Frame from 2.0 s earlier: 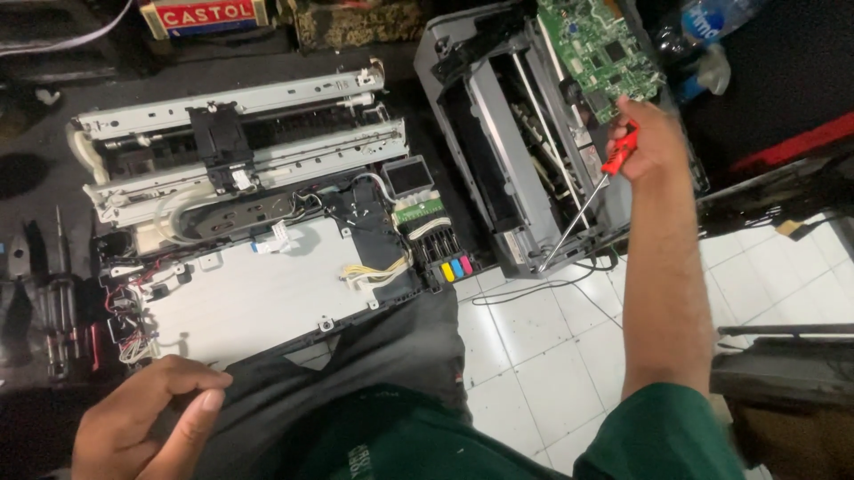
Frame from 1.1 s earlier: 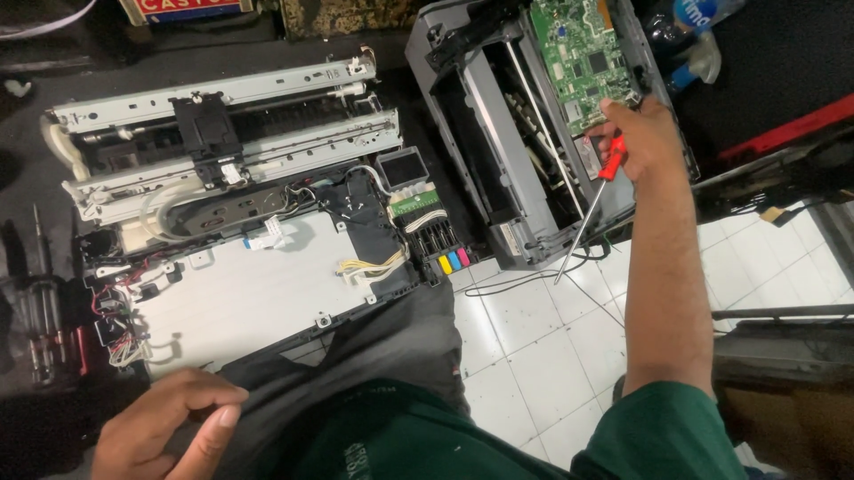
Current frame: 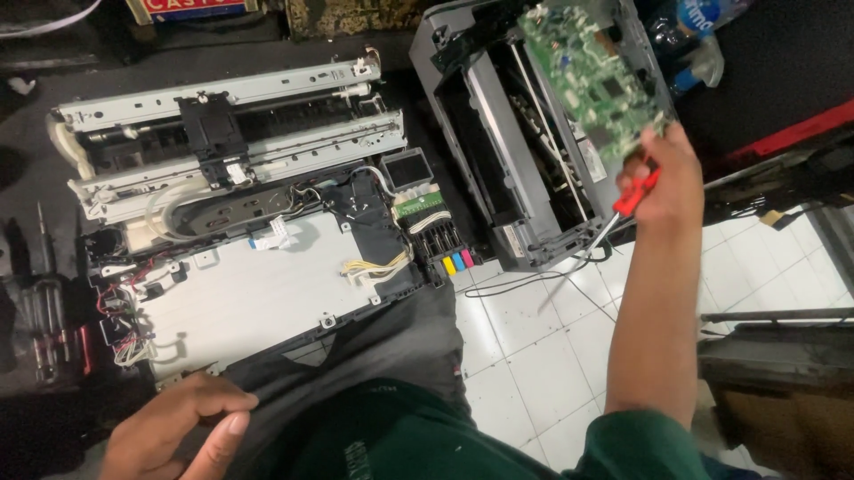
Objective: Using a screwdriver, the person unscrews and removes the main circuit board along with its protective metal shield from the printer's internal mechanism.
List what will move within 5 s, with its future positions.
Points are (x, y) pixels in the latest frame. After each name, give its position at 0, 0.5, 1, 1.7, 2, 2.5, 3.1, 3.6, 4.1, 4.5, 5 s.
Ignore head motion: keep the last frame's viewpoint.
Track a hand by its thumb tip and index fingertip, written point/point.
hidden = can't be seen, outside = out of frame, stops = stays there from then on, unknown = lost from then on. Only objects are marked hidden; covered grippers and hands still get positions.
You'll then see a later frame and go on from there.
green circuit board: (591, 83) (531, 132) (533, 143) (521, 147) stops
red-handled screwdriver: (615, 221) (567, 267) (587, 270) (604, 276) (541, 347) (358, 385) (498, 322) (462, 307) (441, 258) (408, 276) (488, 253)
left hand: (239, 413)/(255, 407) (270, 412)/(278, 408) (274, 418)/(286, 414) (258, 428)/(273, 425) (318, 437)/(337, 419) (287, 445)/(297, 447) (56, 476)/(61, 455) (159, 356)/(132, 325) (108, 367)/(106, 339) (112, 374)/(134, 357) (153, 353)/(143, 320)
right hand: (642, 138)/(642, 131) (574, 187)/(601, 168) (569, 188)/(605, 162) (597, 198)/(625, 163) (665, 291)/(633, 256) (414, 375)/(410, 335) (482, 329)/(488, 314) (451, 302)/(457, 288) (432, 283)/(431, 276) (413, 296)/(412, 290) (465, 277)/(469, 274)

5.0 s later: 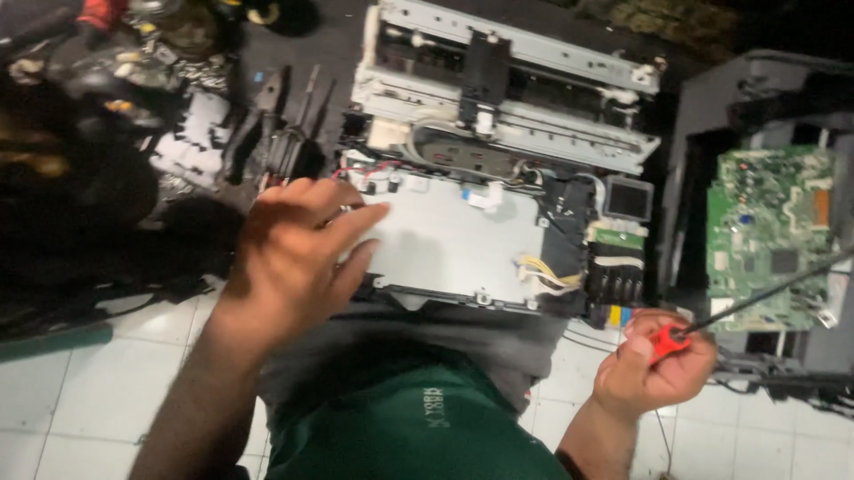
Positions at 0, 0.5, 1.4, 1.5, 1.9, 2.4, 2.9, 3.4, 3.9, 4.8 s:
red-handled screwdriver: (694, 328) (678, 349) (682, 330) (685, 307) (645, 307) hidden hidden hidden hidden hidden
black and red multi-bit screwdriver: (286, 151) (286, 151) (286, 151) (286, 151) (286, 151) (286, 151) (286, 151) (313, 153) (308, 146) (563, 265)
left hand: (377, 243)/(385, 211) (450, 309)/(465, 295) (331, 272)/(306, 239) (336, 274)/(315, 243) (331, 284)/(323, 255) (340, 274)/(335, 251) (307, 265)/(319, 232) (338, 197)/(294, 159) (319, 185)/(286, 167) (513, 317)/(485, 242)
right hand: (647, 334)/(657, 335) (631, 346)/(655, 325) (653, 326)/(659, 311) (658, 320)/(663, 297) (709, 332)/(650, 273) (722, 311)/(660, 262) (717, 323)/(674, 281) (720, 338)/(704, 280) (725, 339)/(755, 305) (573, 282)/(585, 207)

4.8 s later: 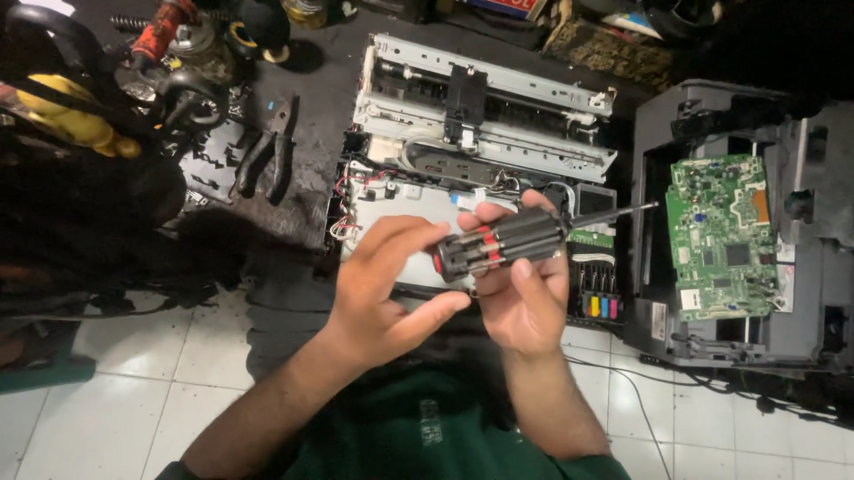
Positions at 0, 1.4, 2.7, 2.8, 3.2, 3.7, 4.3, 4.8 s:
black and red multi-bit screwdriver: (504, 243) (487, 332) (533, 318) (528, 317) (503, 325) (572, 387) (533, 382) (537, 367)
printer internal mechanism: (467, 173) (467, 173) (467, 173) (467, 173) (467, 173) (467, 173) (475, 187) (466, 203)
left hand: (464, 291)/(436, 224) (450, 403)/(441, 385) (486, 333)/(495, 316) (500, 357)/(498, 303) (497, 361)/(501, 333) (431, 389)/(455, 335) (339, 297)/(332, 284) (337, 339)/(335, 327)
right hand: (518, 262)/(527, 200) (532, 303)/(468, 322) (531, 323)/(515, 300) (534, 321)/(518, 298) (555, 307)/(503, 281) (589, 373)/(567, 390) (522, 346)/(514, 329) (541, 326)/(544, 339)

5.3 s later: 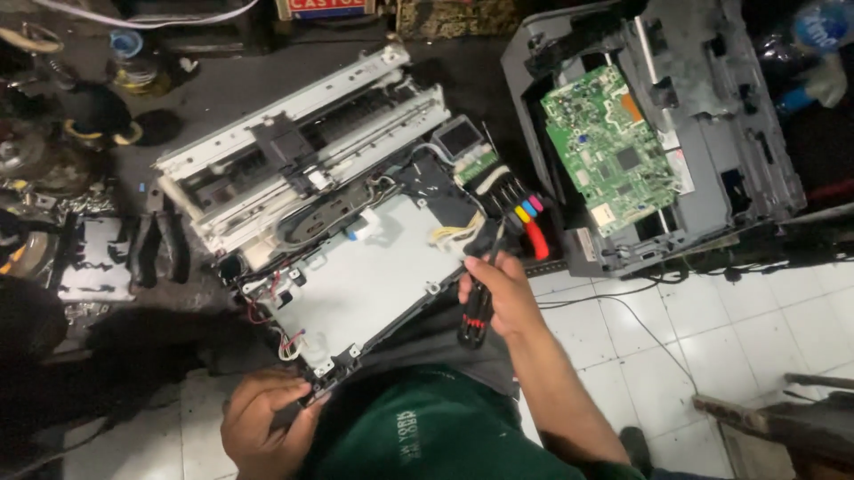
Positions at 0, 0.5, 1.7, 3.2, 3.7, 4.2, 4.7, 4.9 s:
black and red multi-bit screwdriver: (479, 304) (500, 273) (473, 296) (466, 298) (465, 298) (467, 302) (475, 307) (487, 296)
black-handled pliers: (160, 233) (160, 233) (123, 242) (55, 221) (5, 212) (27, 198) stops
left hand: (316, 392)/(306, 394) (347, 406)/(352, 395) (140, 268)/(85, 257) (43, 219)/(68, 212) (51, 201)/(70, 233) (107, 219)/(54, 204) (131, 221)/(137, 197) (144, 246)/(163, 226)
right hand: (468, 260)/(481, 271) (483, 234)/(498, 235) (465, 256)/(469, 255) (458, 256)/(463, 256) (458, 257)/(463, 255) (460, 263)/(466, 247) (461, 264)/(477, 239) (473, 253)/(490, 226)

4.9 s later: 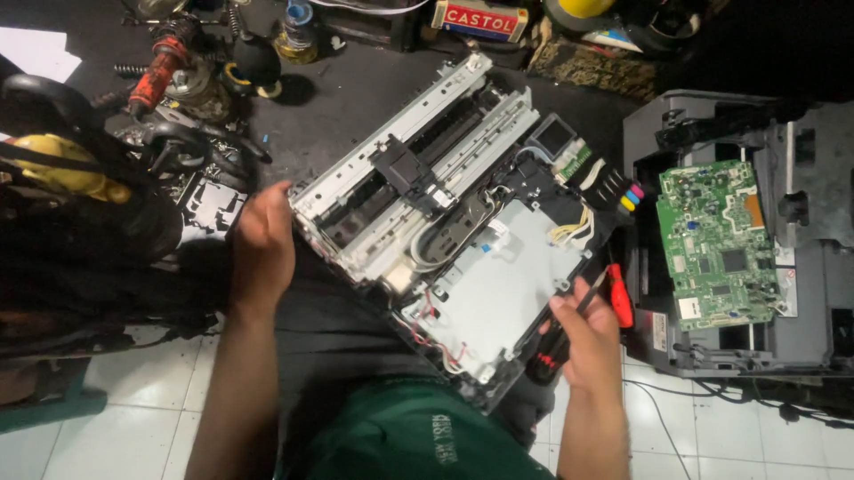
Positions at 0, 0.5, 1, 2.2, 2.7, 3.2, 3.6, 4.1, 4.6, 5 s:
black and red multi-bit screwdriver: (554, 347) (583, 265) (624, 291) (547, 353) (568, 362) (585, 376) (579, 336) (566, 348) (696, 372) (606, 354)
printer internal mechanism: (462, 224) (461, 199) (491, 142) stops
left hand: (273, 198)/(289, 184) (310, 286)/(280, 246) (321, 296)/(288, 247) (377, 349)/(378, 348) (424, 318)/(418, 323) (407, 317)/(404, 319) (430, 322)/(429, 323) (380, 347)/(397, 333) (322, 355)/(330, 357) (387, 377)/(406, 375)
right hand: (555, 301)/(575, 279) (572, 226)/(581, 208) (627, 248)/(623, 231) (544, 313)/(548, 321) (550, 337)/(553, 349) (568, 342)/(571, 354) (566, 299)/(571, 315) (555, 310)/(549, 332) (649, 343)/(678, 315) (697, 262)/(817, 218)

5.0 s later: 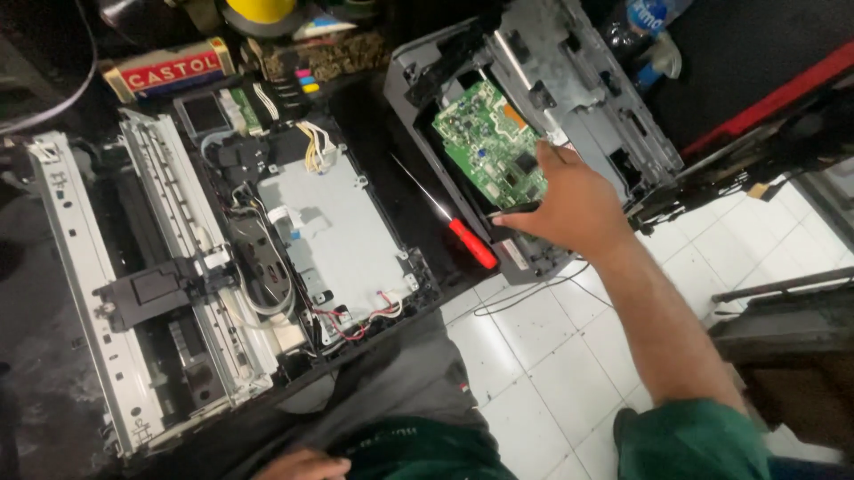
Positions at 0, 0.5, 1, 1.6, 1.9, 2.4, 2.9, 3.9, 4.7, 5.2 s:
green circuit board: (498, 147) (498, 147) (498, 147) (485, 142) (485, 140) (485, 147) (479, 140) (375, 121) stops
black and red multi-bit screwdriver: (474, 347) (371, 405) (392, 460) (395, 462) (399, 464) (397, 467) (394, 469) (384, 477) (373, 471) (360, 469)
left hand: outside/(349, 465) (386, 441)/(392, 420) (400, 468)/(406, 435) (408, 471)/(410, 435) (404, 478)/(410, 439) (404, 479)/(409, 438) (405, 479)/(410, 446) outside/(400, 449) outside/(393, 432) outside/(376, 444)
right hand: (494, 219)/(547, 135) (366, 352)/(324, 372) (471, 224)/(519, 132) (479, 195)/(490, 139) (476, 200)/(495, 142) (493, 166)/(533, 122) (518, 149)/(547, 167) (390, 117)/(408, 103) (390, 134)/(413, 104) (431, 130)/(437, 64)

